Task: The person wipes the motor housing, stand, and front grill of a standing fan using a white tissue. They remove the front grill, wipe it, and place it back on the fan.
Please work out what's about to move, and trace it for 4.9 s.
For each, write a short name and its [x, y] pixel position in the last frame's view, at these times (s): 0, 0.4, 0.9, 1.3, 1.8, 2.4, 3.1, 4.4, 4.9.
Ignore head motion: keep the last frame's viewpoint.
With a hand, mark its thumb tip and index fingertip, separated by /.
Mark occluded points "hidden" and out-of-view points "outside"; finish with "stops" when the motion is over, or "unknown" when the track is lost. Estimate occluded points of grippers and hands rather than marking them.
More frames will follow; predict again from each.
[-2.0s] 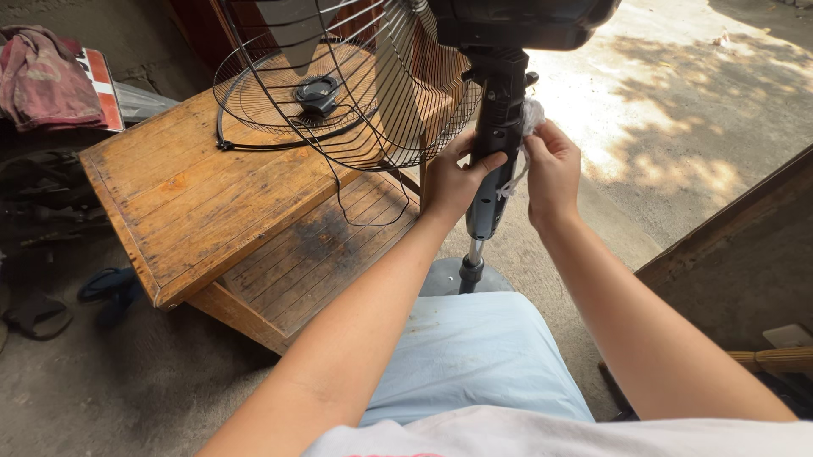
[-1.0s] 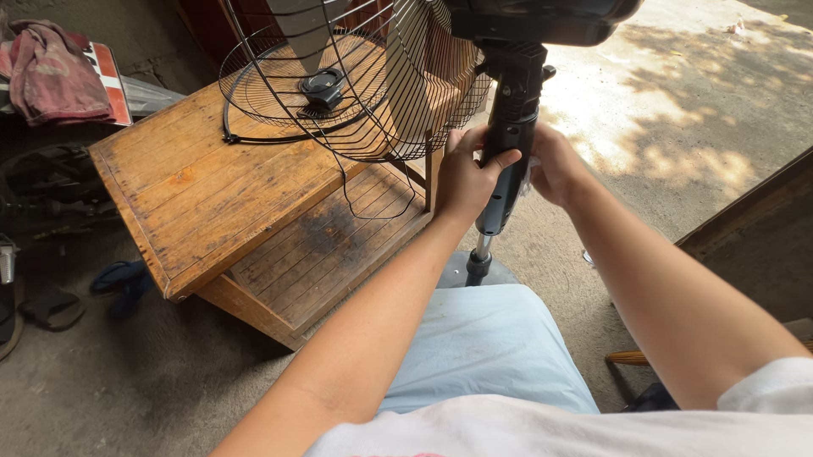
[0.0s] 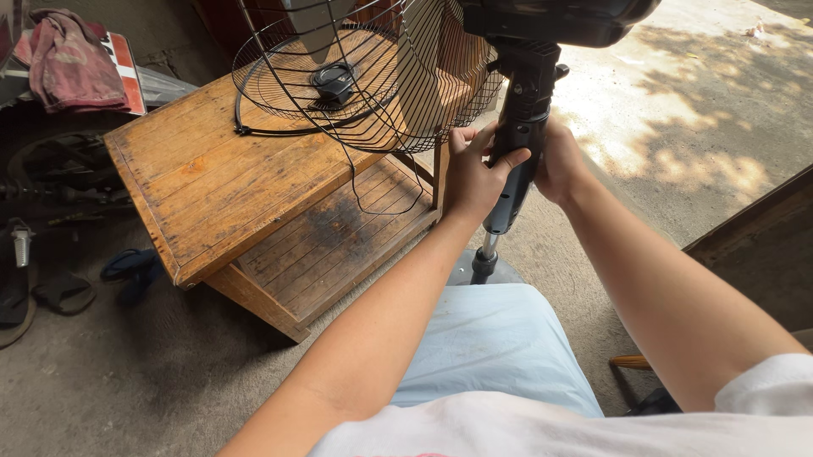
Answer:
white tissue: [543, 154] [545, 150] [531, 198] [535, 173] [542, 128] [478, 191] [534, 183] [517, 206] [524, 201]
left hand: [531, 154]/[506, 122] [523, 156]/[504, 135] [511, 179]/[497, 144] [509, 186]/[492, 159] [498, 180]/[497, 149] [461, 198]/[473, 188] [510, 170]/[500, 143] [506, 201]/[505, 170] [521, 179]/[514, 188]
right hand: [535, 116]/[508, 121] [542, 158]/[524, 150] [523, 162]/[506, 168] [530, 146]/[502, 148] [523, 152]/[549, 119] [490, 227]/[478, 209] [552, 146]/[552, 139] [540, 186]/[516, 188] [536, 182]/[522, 183]

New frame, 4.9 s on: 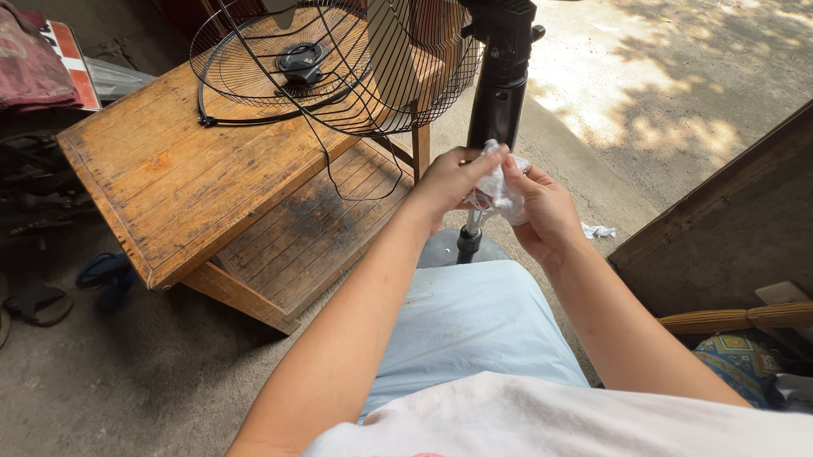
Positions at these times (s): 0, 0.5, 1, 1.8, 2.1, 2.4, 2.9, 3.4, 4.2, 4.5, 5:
white tissue: [503, 182] [513, 174] [522, 118] [520, 132] [515, 152] [496, 205] [517, 110] [484, 207] [487, 122] hidden hidden
left hand: [498, 159]/[493, 169] [496, 158]/[485, 156] [505, 110]/[480, 82] [502, 113]/[484, 92] [503, 114]/[488, 92] [501, 115]/[489, 96] [502, 113]/[486, 93] [470, 186]/[467, 159] [444, 182]/[462, 159] [449, 188]/[466, 166] [443, 175]/[446, 164]
right hand: [513, 162]/[501, 164] [526, 160]/[508, 162] [532, 115]/[510, 108] [519, 86]/[502, 88] [516, 97]/[492, 106] [504, 154]/[485, 159] [519, 120]/[514, 101] [496, 194]/[488, 192] [497, 165]/[472, 133] [469, 163]/[470, 144] [483, 208]/[474, 201]

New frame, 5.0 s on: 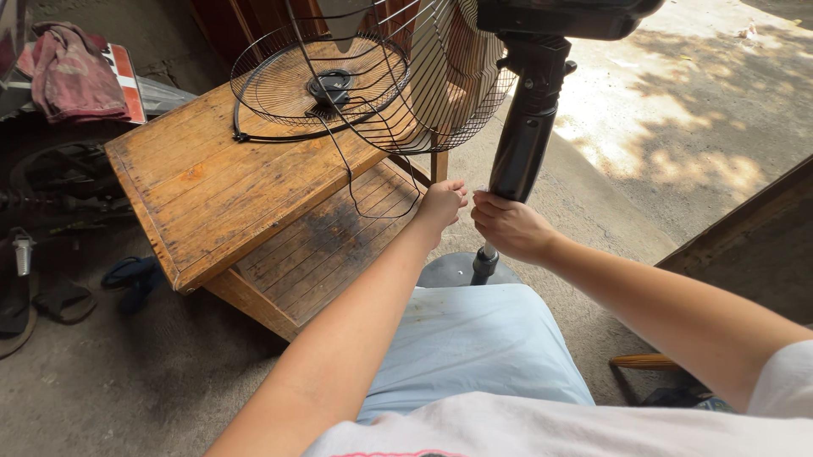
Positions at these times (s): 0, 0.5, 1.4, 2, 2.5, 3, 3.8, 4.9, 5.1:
white tissue: hidden hidden [539, 176] [517, 230] [506, 218] [523, 196] hidden [510, 212] [504, 228]
left hand: [461, 192]/[463, 182] [514, 178]/[496, 145] [532, 180]/[501, 148] [528, 180]/[498, 144] [528, 178]/[497, 144] [524, 180]/[495, 144] [521, 181]/[493, 144] [521, 178]/[491, 146] [521, 182]/[496, 150]
right hand: [498, 226]/[489, 219] [565, 201]/[530, 190] [538, 146]/[524, 133] [522, 215]/[506, 201] [517, 214]/[516, 195] [541, 149]/[530, 136] [521, 188]/[511, 182] [514, 220]/[524, 183] [515, 218]/[514, 187]

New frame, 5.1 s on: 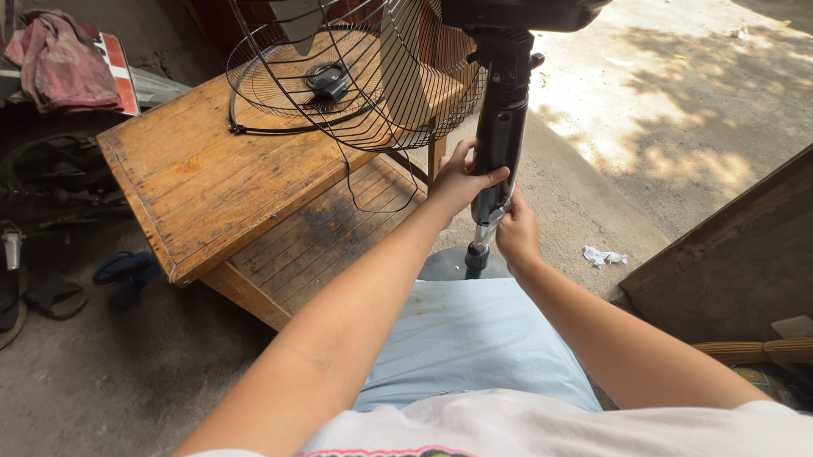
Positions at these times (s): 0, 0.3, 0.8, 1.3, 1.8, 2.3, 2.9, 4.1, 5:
white tissue: [493, 222] [501, 225] [498, 218] [494, 210] [421, 192] [379, 165] [386, 171] [383, 201] [364, 201]
left hand: [509, 176]/[486, 144] [509, 179]/[484, 140] [509, 182]/[484, 139] [505, 179]/[480, 140] [398, 189]/[396, 182] [325, 133]/[314, 109] [340, 124]/[340, 105] [329, 63]/[337, 62] [252, 162]/[251, 139]
right hand: [504, 213]/[503, 181] [495, 220]/[485, 200] [507, 184]/[495, 196] [490, 214]/[491, 193] [440, 201]/[436, 192] [396, 173]/[385, 163] [403, 177]/[395, 174] [401, 204]/[393, 198] [383, 203]/[375, 197]

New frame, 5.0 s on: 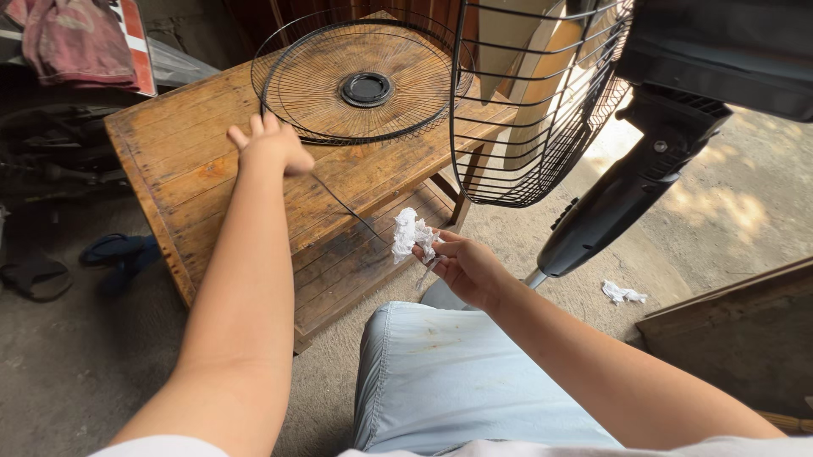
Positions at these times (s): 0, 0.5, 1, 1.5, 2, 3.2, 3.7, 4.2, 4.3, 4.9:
white tissue: [413, 235] [429, 240] [430, 249] [438, 254] [445, 369] [563, 399] [510, 402] [517, 405] [523, 386] [567, 398]
round wire front fan grill: [365, 89] [362, 90] [350, 87] [314, 129] [337, 321] [504, 432] [518, 432] [520, 437] [523, 435] [518, 420]
left hand: [285, 172]/[285, 143] [373, 144]/[383, 142] [351, 142]/[361, 139] [306, 247]/[328, 237] outside outside/[322, 439] outside/[339, 425] outside/[336, 426] outside/[338, 423] outside/[331, 409]
right hand: [437, 242]/[423, 230] [450, 249]/[437, 237] [456, 260]/[448, 246] [481, 241]/[451, 240] [484, 350]/[466, 336] [579, 417]/[554, 388] [545, 434]/[509, 408] [539, 432]/[517, 420] [542, 411]/[521, 398] [570, 402]/[558, 394]

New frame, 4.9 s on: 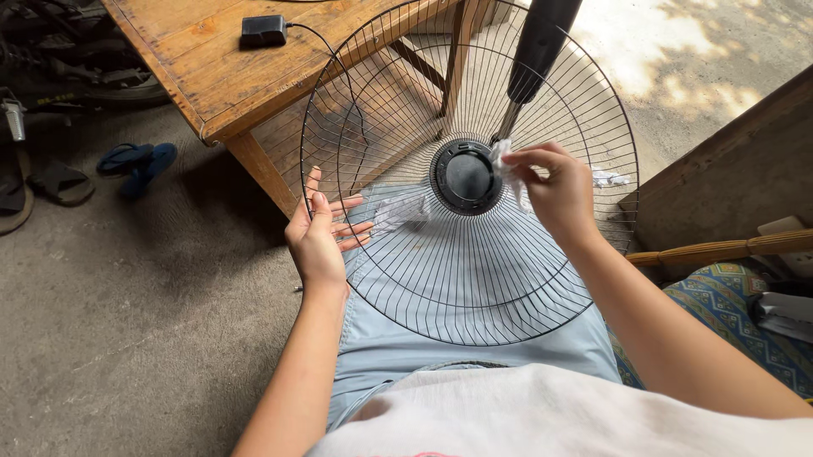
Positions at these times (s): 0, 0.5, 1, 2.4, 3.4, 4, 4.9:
white tissue: [508, 168] [477, 175] [430, 177] [493, 179] [432, 219] [409, 199] [400, 178]
round wire front fan grill: [466, 176] [468, 189] [455, 199] [471, 194] [469, 197] [468, 196] [469, 207]
left hand: [314, 190]/[318, 167] [318, 203]/[321, 178] [312, 220]/[315, 197] [323, 212]/[326, 190] [327, 217]/[329, 195] [330, 217]/[329, 197] [321, 220]/[340, 209]
right hand: [512, 173]/[501, 163] [499, 206]/[472, 182] [453, 197]/[430, 184] [507, 185]/[490, 175] [458, 241]/[435, 225] [425, 218]/[411, 202] [413, 200]/[406, 179]

